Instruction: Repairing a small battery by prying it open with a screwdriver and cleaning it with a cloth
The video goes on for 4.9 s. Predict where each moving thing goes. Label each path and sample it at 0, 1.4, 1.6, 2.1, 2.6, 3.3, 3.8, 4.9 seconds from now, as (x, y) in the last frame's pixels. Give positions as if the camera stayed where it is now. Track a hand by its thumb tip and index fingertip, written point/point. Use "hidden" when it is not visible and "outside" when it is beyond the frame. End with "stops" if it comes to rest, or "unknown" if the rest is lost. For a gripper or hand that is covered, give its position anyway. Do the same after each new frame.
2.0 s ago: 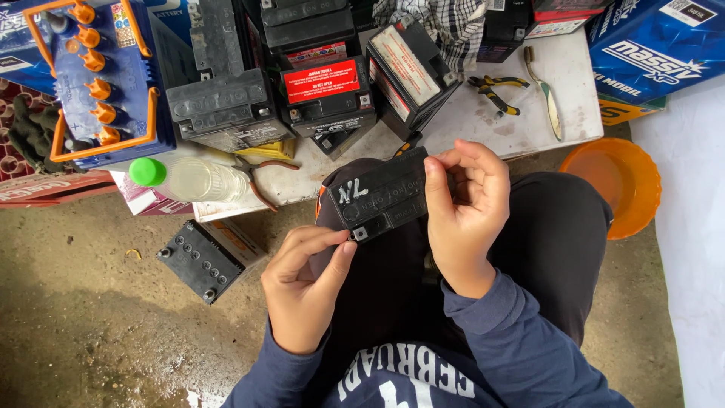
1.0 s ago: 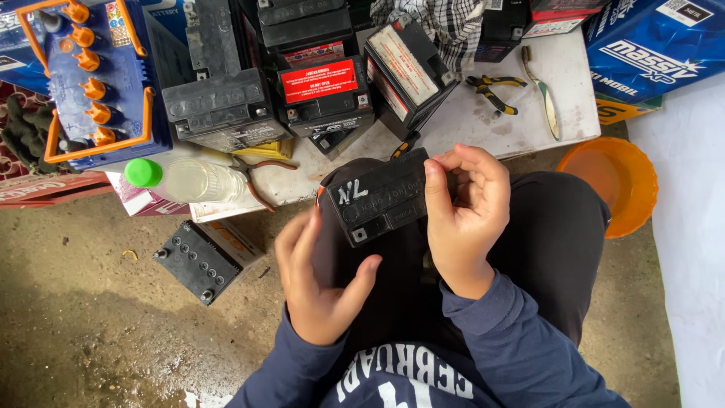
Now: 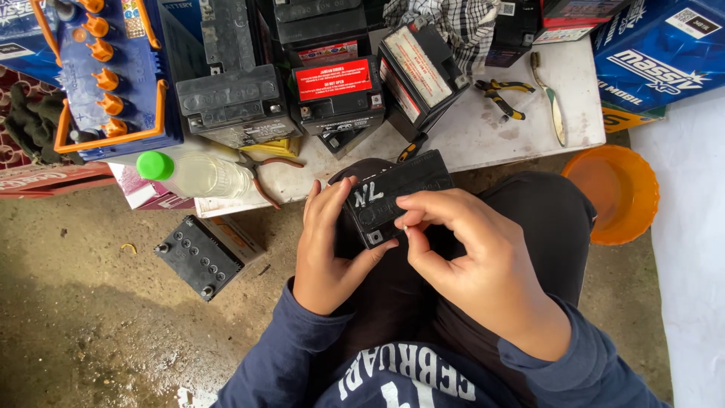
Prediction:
right hand: (412, 239)/(404, 201) (385, 253)/(352, 195) (381, 253)/(349, 198) (381, 250)/(351, 202) (388, 253)/(359, 228) (386, 248)/(368, 231) (384, 251)/(369, 240) (392, 256)/(369, 242)

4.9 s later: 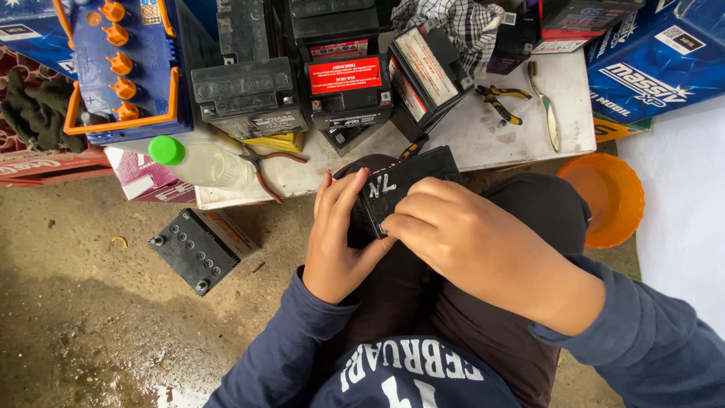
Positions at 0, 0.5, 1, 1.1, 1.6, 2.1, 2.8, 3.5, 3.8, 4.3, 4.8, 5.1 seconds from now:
small black battery marked 7N: (403, 184) (406, 184) (415, 185) (417, 185) (451, 198) (464, 207) (505, 216) (506, 212) (506, 219) (516, 225) stops
left hand: (396, 236)/(365, 172) (394, 236)/(363, 174) (396, 234)/(373, 177) (396, 236)/(376, 177) (426, 241)/(447, 176) (444, 240)/(480, 173) (486, 230)/(546, 186) (504, 261)/(517, 147) (504, 268)/(520, 160) (508, 271)/(533, 159) stops
right hand: (407, 245)/(386, 230) (399, 245)/(388, 228) (414, 244)/(398, 217) (419, 246)/(404, 220) (471, 249)/(457, 219) (490, 240)/(492, 227) (500, 257)/(502, 252) (532, 258)/(541, 243) (538, 262)/(551, 247) (549, 265)/(550, 261) (544, 268)/(557, 259) (543, 262)/(552, 256)

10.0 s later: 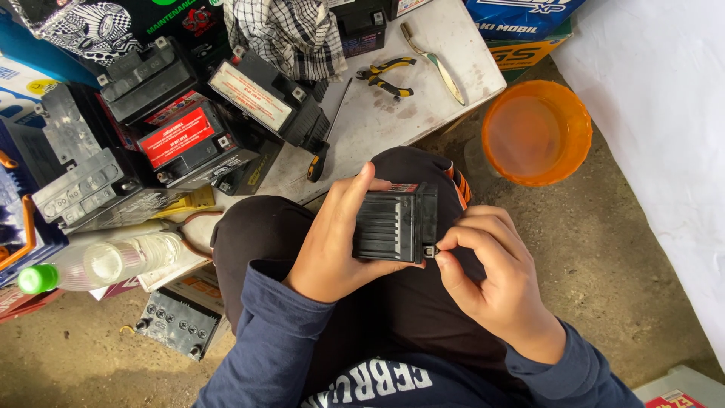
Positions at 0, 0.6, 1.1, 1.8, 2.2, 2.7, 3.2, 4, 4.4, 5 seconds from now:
small black battery marked 7N: (394, 224) (378, 200) (400, 153) (366, 126) (368, 129) (374, 123) (374, 123) (377, 127) (374, 133) (369, 134)
screwdriver with black and orange handle: (325, 142) (325, 142) (325, 142) (325, 142) (316, 142) (323, 142) (357, 181) (424, 93) (419, 100) (382, 81)
black and white checkered cloth: (285, 37) (285, 37) (285, 37) (285, 37) (285, 37) (285, 37) (285, 37) (285, 37) (285, 37) (269, 9)
left hand: (416, 263)/(370, 163) (389, 251)/(314, 141) (358, 206)/(313, 129) (322, 177)/(308, 148) (343, 199)/(328, 180) (325, 182)/(327, 168) (366, 236)/(370, 218) (363, 182)/(346, 137) (374, 170)/(360, 116) (309, 18)/(306, 21)
right hand: (439, 256)/(443, 243) (401, 244)/(415, 149) (408, 189)/(418, 128) (375, 154)/(395, 115) (374, 159)/(383, 89) (422, 142)/(461, 77) (364, 209)/(359, 200) (402, 113)/(407, 116) (417, 125)/(418, 120) (404, 112)/(396, 92)

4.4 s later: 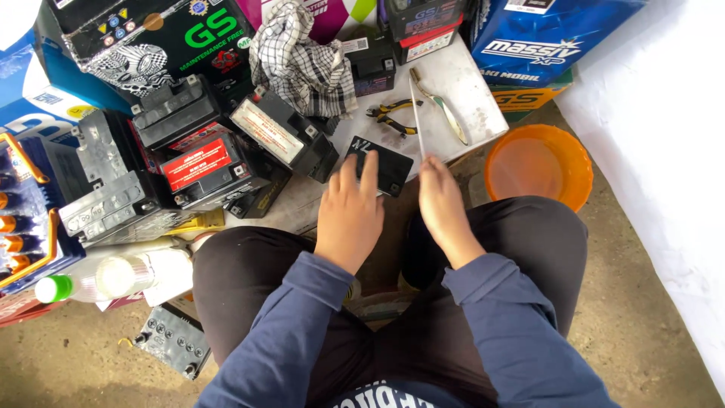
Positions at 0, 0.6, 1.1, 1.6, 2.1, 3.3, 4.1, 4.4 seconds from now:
small black battery marked 7N: (379, 165) (375, 165) (375, 165) hidden hidden hidden (361, 157) (358, 174)
screwdriver with black and orange handle: (421, 142) (389, 122) (386, 129) (378, 129) (367, 128) stops
black and white checkered cloth: (301, 63) (289, 49) (320, 58) (373, 154) (390, 161) (375, 151) (388, 168) (349, 135)
left hand: (378, 200)/(367, 151) (324, 59)/(322, 60) (274, 95)/(276, 24) (349, 179)/(349, 144) (391, 207)/(341, 172) (386, 190)/(341, 164) (395, 196)/(344, 164) (404, 199)/(339, 165)
right hand: (419, 162)/(420, 155) (408, 147)/(401, 128) (399, 142)/(398, 130) (411, 107)/(410, 90) (347, 174)/(348, 152) (356, 172)/(349, 159) (385, 197)/(381, 183) (363, 161)/(359, 141)

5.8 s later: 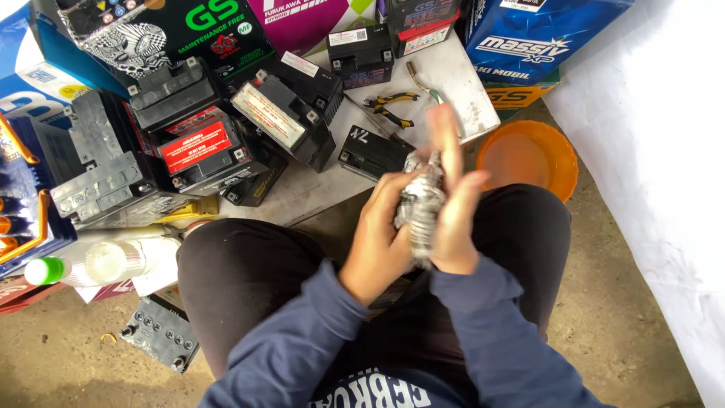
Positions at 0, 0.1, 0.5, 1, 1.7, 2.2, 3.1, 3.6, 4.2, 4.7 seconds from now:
small black battery marked 7N: (374, 154) (374, 154) (374, 154) (374, 154) (395, 169) (383, 190) (332, 191) (323, 189) (376, 190) (382, 159)
black and white checkered cloth: (420, 206) (408, 197) (459, 152) (485, 159) (454, 161) (416, 209) (425, 202) (408, 230) (421, 206) (420, 190)
left hand: (411, 211)/(412, 166) (399, 202)/(409, 175) (273, 158)/(366, 114) (415, 211)/(408, 147) (384, 196)/(391, 144) (388, 219)/(350, 167) (271, 166)/(324, 153) (282, 175)/(294, 164) (392, 229)/(388, 165) (386, 207)/(405, 139)
right hand: (499, 172)/(450, 109) (449, 177)/(453, 107) (467, 163)/(494, 120) (517, 139)/(530, 122) (478, 133)/(484, 119) (421, 157)/(408, 152) (434, 186)/(431, 170) (406, 204)/(402, 197) (410, 222)/(398, 153) (387, 207)/(412, 151)

